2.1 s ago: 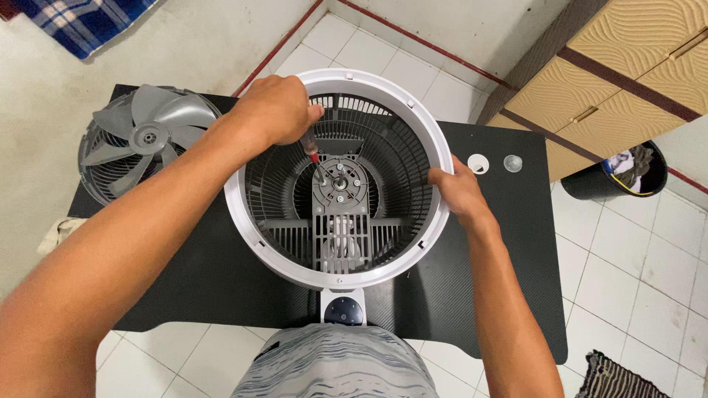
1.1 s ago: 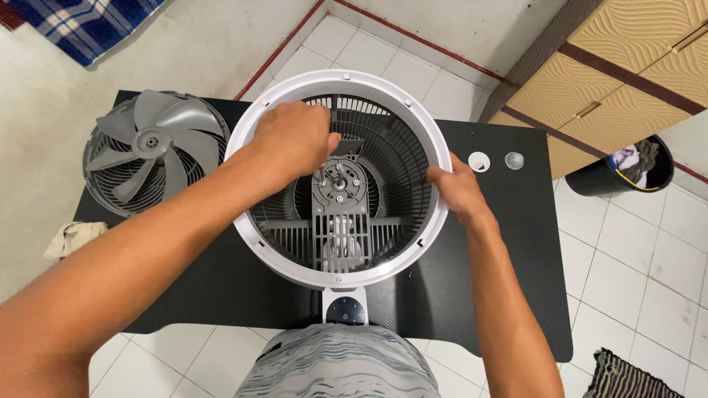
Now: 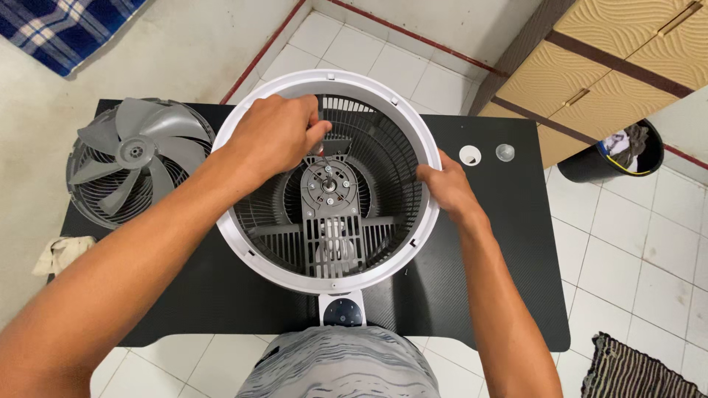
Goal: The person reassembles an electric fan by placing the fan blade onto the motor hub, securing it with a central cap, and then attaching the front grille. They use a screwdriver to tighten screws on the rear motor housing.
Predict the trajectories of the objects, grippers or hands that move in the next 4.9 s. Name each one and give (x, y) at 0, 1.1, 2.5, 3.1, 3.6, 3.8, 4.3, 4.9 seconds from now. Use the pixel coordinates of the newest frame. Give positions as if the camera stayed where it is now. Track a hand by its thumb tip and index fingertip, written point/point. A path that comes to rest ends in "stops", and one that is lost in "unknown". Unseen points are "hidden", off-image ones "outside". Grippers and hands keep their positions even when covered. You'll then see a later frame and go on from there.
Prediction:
red and black screwdriver: (320, 151) (327, 154) (351, 162) (346, 171) (342, 179) (340, 182) (336, 180) (336, 176)
left hand: (327, 128)/(310, 131) (338, 138)/(324, 132) (366, 145)/(346, 151) (367, 150)/(357, 134) (370, 146)/(357, 136) (355, 163)/(339, 151) (349, 161)/(334, 154) (350, 155)/(332, 154)

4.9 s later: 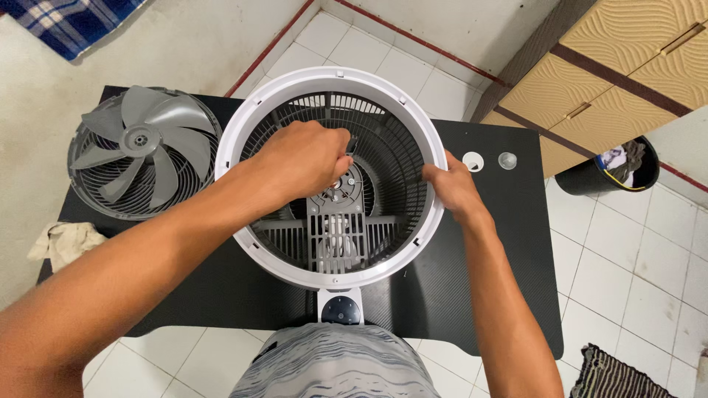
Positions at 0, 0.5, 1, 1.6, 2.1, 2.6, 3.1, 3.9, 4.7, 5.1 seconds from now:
red and black screwdriver: (336, 184) (337, 182) (332, 182) hidden hidden (139, 68) (220, 193) (227, 245) stops
gray fan blade: (139, 139) (139, 139) (139, 139) (139, 139) (139, 139) (139, 139) (139, 139) (134, 44) (134, 43) (384, 119)
white fan housing: (332, 179) (333, 177) (332, 176) (331, 177) (332, 178) (375, 185) (389, 176) (398, 185) (333, 183) (339, 193)
left hand: (350, 162)/(332, 161) (351, 160)/(333, 159) (350, 157)/(332, 157) (348, 178)/(339, 161) (354, 175)/(345, 167) (229, 133)/(241, 128) (234, 226)/(228, 220) (181, 118)/(152, 106) (133, 133)/(117, 129) (322, 191)/(306, 173)
right hand: (426, 174)/(427, 154) (426, 174)/(426, 156) (424, 175)/(430, 153) (425, 173)/(424, 153) (427, 175)/(425, 156) (458, 181)/(458, 171) (463, 186)/(464, 178) (468, 183)/(466, 181) (424, 168)/(421, 156) (439, 159)/(430, 159)

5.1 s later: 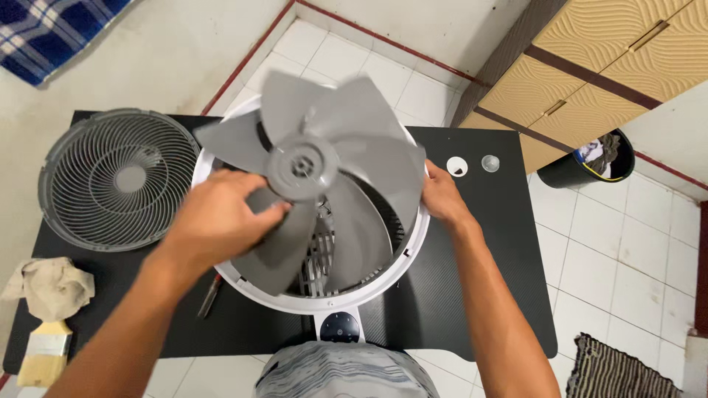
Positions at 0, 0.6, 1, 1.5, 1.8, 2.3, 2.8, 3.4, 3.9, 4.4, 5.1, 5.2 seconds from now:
gray fan blade: (302, 167) (316, 184) (318, 177) (332, 181) (325, 182) (317, 187) (325, 175) stops
round gray front grille: (125, 179) (125, 179) (125, 179) (125, 179) (125, 179) (125, 179) (125, 179) (125, 179) (125, 179) (125, 179) (63, 104) (56, 110)
white fan housing: (312, 201) (312, 202) (311, 199) (322, 197) (320, 199) (338, 196) (356, 186) (369, 189) (362, 181) (355, 173) (382, 180) (383, 179)
left hand: (285, 208)/(269, 189) (296, 225)/(281, 205) (301, 220)/(282, 201) (310, 226)/(290, 201) (331, 210)/(307, 170) (334, 193)/(345, 172) (272, 221)/(280, 219) (155, 182)/(140, 157) (233, 220)/(222, 204) (170, 232)/(164, 217) (166, 168)/(165, 158) (170, 168)/(170, 159)
right hand: (411, 161)/(403, 160) (426, 159)/(412, 174) (428, 159)/(415, 170) (411, 172)/(425, 159) (404, 174)/(421, 158) (448, 166)/(437, 190) (451, 161)/(442, 180) (454, 173)/(455, 191) unknown

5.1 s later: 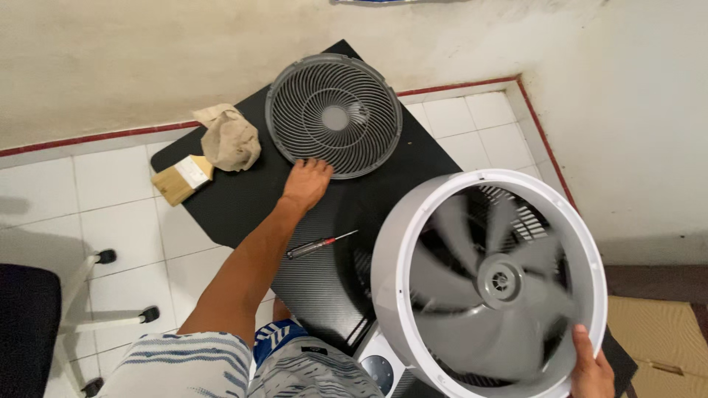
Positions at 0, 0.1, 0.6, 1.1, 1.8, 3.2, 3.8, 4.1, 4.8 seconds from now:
gray fan blade: (500, 281) (500, 281) (500, 281) (500, 281) (500, 281) (391, 223) (378, 222) (435, 233) (453, 227)
round gray front grille: (334, 117) (330, 120) (322, 98) (316, 162) (294, 193) hidden hidden (308, 163) (308, 163)
small gray blade cap: (640, 356) (640, 356) (640, 356) (640, 356) (640, 356) hidden (622, 264) (506, 249) (470, 249)
white fan housing: (492, 287) (493, 287) (478, 272) (435, 246) (425, 247) (400, 218) (389, 217) (428, 237) (447, 231)
left hand: (321, 178)/(324, 169) (325, 181)/(329, 173) (313, 153)/(312, 138) (299, 216)/(300, 205) (287, 260)/(288, 250) (419, 334)/(433, 319) (411, 335)/(417, 323) (461, 339)/(479, 315) (456, 260)/(459, 235)
right hand: (577, 329)/(576, 332) (580, 327)/(578, 328) (566, 306)/(563, 309) (548, 279)/(534, 278) (520, 276)/(529, 257) (560, 272)/(580, 265) (579, 275)/(588, 268) (476, 258)/(479, 237) (445, 261)/(474, 224)

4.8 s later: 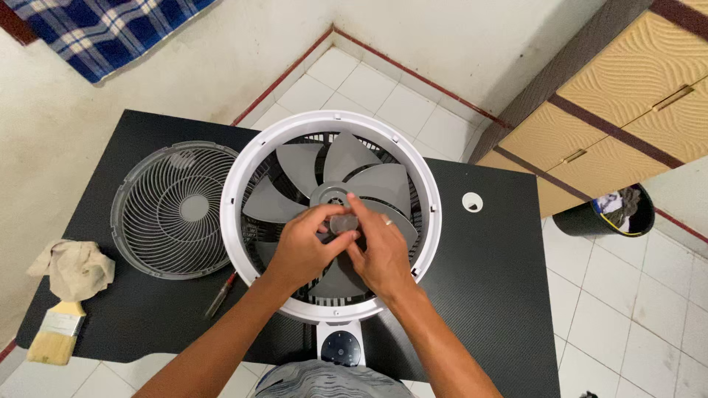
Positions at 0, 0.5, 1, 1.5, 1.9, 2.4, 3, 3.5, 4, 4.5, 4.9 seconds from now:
gray fan blade: (335, 206) (346, 197) (347, 194) (348, 196) (347, 197) (347, 198) (344, 195) (344, 195) (342, 200) (349, 199) (354, 198)
small gray blade cap: (343, 224) (326, 199) (330, 187) (344, 192) (345, 188) (345, 195) (344, 192) (349, 193) (344, 197) (349, 194) (352, 191)
left hand: (351, 235)/(345, 210) (329, 199)/(322, 187) (337, 195)/(327, 176) (346, 200)/(344, 181) (351, 200)/(330, 180) (331, 203)/(352, 193) (359, 167)/(330, 167) (368, 156)/(363, 156) (361, 178)/(346, 167) (351, 209)/(339, 183) (364, 199)/(341, 184)
right hand: (346, 239)/(348, 195) (334, 257)/(348, 215) (337, 256)/(348, 213) (337, 255)/(352, 242) (337, 256)/(352, 243) (339, 257)/(354, 245) (336, 257)/(351, 245) (336, 255)/(351, 244) (335, 260)/(349, 250) (339, 257)/(357, 247) (343, 253)/(362, 244)

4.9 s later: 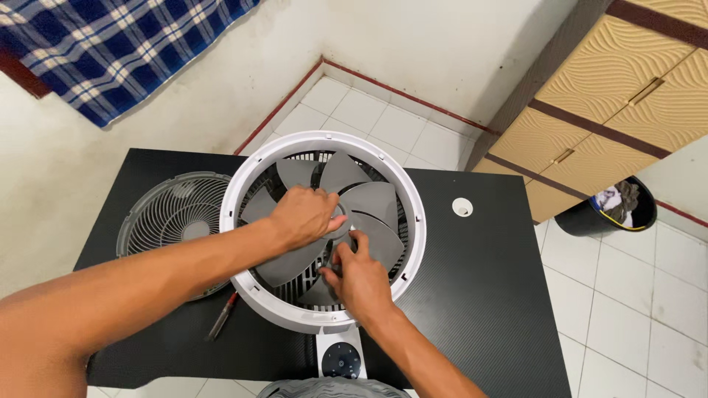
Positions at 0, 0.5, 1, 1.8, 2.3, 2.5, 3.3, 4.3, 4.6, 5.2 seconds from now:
gray fan blade: (333, 219) (337, 218) (341, 218) (351, 213) stops
round gray front grille: (190, 232) (190, 232) (190, 232) (190, 232) (190, 232) (190, 232) (205, 205) (166, 184) (87, 140) (204, 140)
small gray blade cap: (334, 214) (340, 215) (343, 213) (352, 212) stops
white fan housing: (323, 230) (323, 230) (323, 230) (333, 221) (330, 222) (340, 220) (344, 225) (337, 225) (340, 222) (342, 228)
left hand: (344, 221)/(323, 208) (341, 228)/(337, 207) (345, 221)/(339, 204) (269, 223)/(249, 179) (257, 222)/(242, 185) (227, 210)/(232, 203) (220, 265)/(217, 259) (198, 212)/(184, 202) (70, 162)/(51, 159) (74, 156)/(100, 151)
right hand: (323, 271)/(341, 262) (324, 271)/(341, 260) (325, 267)/(342, 257) (334, 258)/(352, 242) (408, 265)/(422, 253) (408, 269)/(429, 250) (412, 272)/(431, 252) (406, 266)/(422, 246) (410, 263)/(424, 242) (415, 265)/(427, 243)

